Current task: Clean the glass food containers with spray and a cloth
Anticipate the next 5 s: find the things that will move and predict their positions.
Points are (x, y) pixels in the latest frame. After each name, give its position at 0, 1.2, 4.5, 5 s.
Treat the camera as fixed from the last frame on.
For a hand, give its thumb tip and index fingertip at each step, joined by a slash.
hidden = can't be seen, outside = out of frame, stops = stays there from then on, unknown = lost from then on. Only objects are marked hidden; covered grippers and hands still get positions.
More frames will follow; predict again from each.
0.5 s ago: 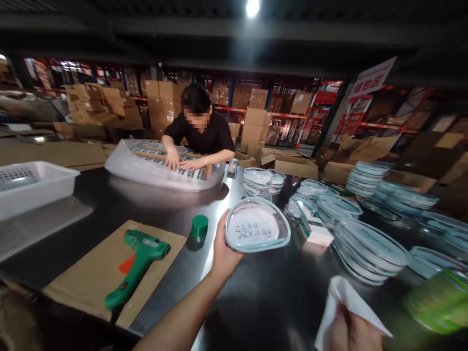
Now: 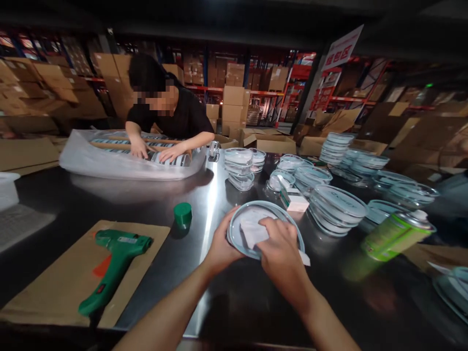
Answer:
oval glass container with blue-rimmed lid: (263, 231) (260, 236) (264, 243) (264, 243)
white cloth: (257, 232) (266, 232) hidden (317, 282)
green spray can: (395, 235) (395, 235) (378, 259) (255, 297)
left hand: (257, 252)/(239, 208) (259, 259)/(243, 214) (428, 242)/(379, 197) (291, 269)/(287, 215)

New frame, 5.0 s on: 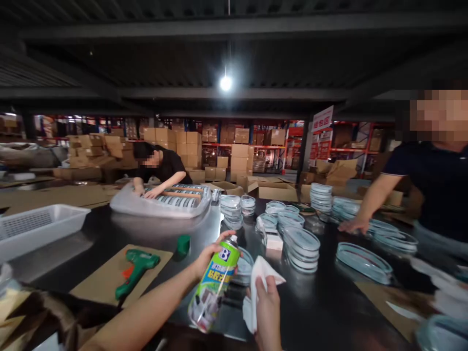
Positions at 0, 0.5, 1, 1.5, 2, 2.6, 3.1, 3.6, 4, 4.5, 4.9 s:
oval glass container with blue-rimmed lid: (241, 265) (241, 265) (241, 265) (241, 265) (241, 265) (233, 260) (231, 263) stops
white cloth: (260, 285) (227, 282) (223, 285) (232, 287) (264, 284) (228, 260) (233, 267) (233, 265) (231, 261) (234, 262) (231, 260)
green spray can: (215, 283) (190, 283) (190, 284) (190, 278) (209, 237) stops
left hand: (223, 248)/(235, 232) (205, 259)/(215, 244) (208, 271)/(218, 256) (205, 263)/(211, 236) (216, 229)/(204, 212) (229, 270)/(223, 247) (226, 271)/(223, 249) stops
right hand: (264, 280)/(262, 277) (225, 265)/(229, 267) (220, 264)/(222, 267) (227, 268)/(234, 273) (262, 278)/(261, 286) (230, 263)/(226, 263) (233, 262)/(228, 266) (231, 264)/(227, 268) stops

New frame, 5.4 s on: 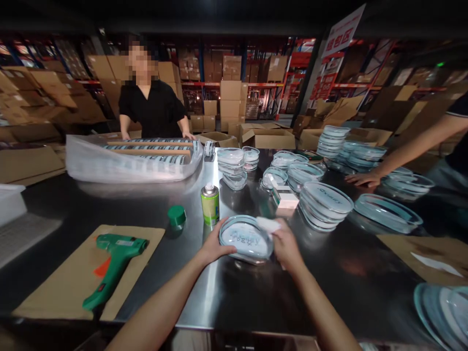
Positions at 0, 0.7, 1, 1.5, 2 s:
white cloth: (269, 227) (279, 248) (278, 252) (280, 259) (287, 258)
left hand: (238, 251)/(229, 219) (238, 250)/(228, 218) (229, 233)/(227, 221) (231, 233)/(226, 224) (224, 244)/(226, 224)
right hand: (269, 235)/(262, 236) (279, 255)/(268, 243) (276, 257)/(269, 242) (274, 258)/(272, 250) (277, 259)/(274, 246)

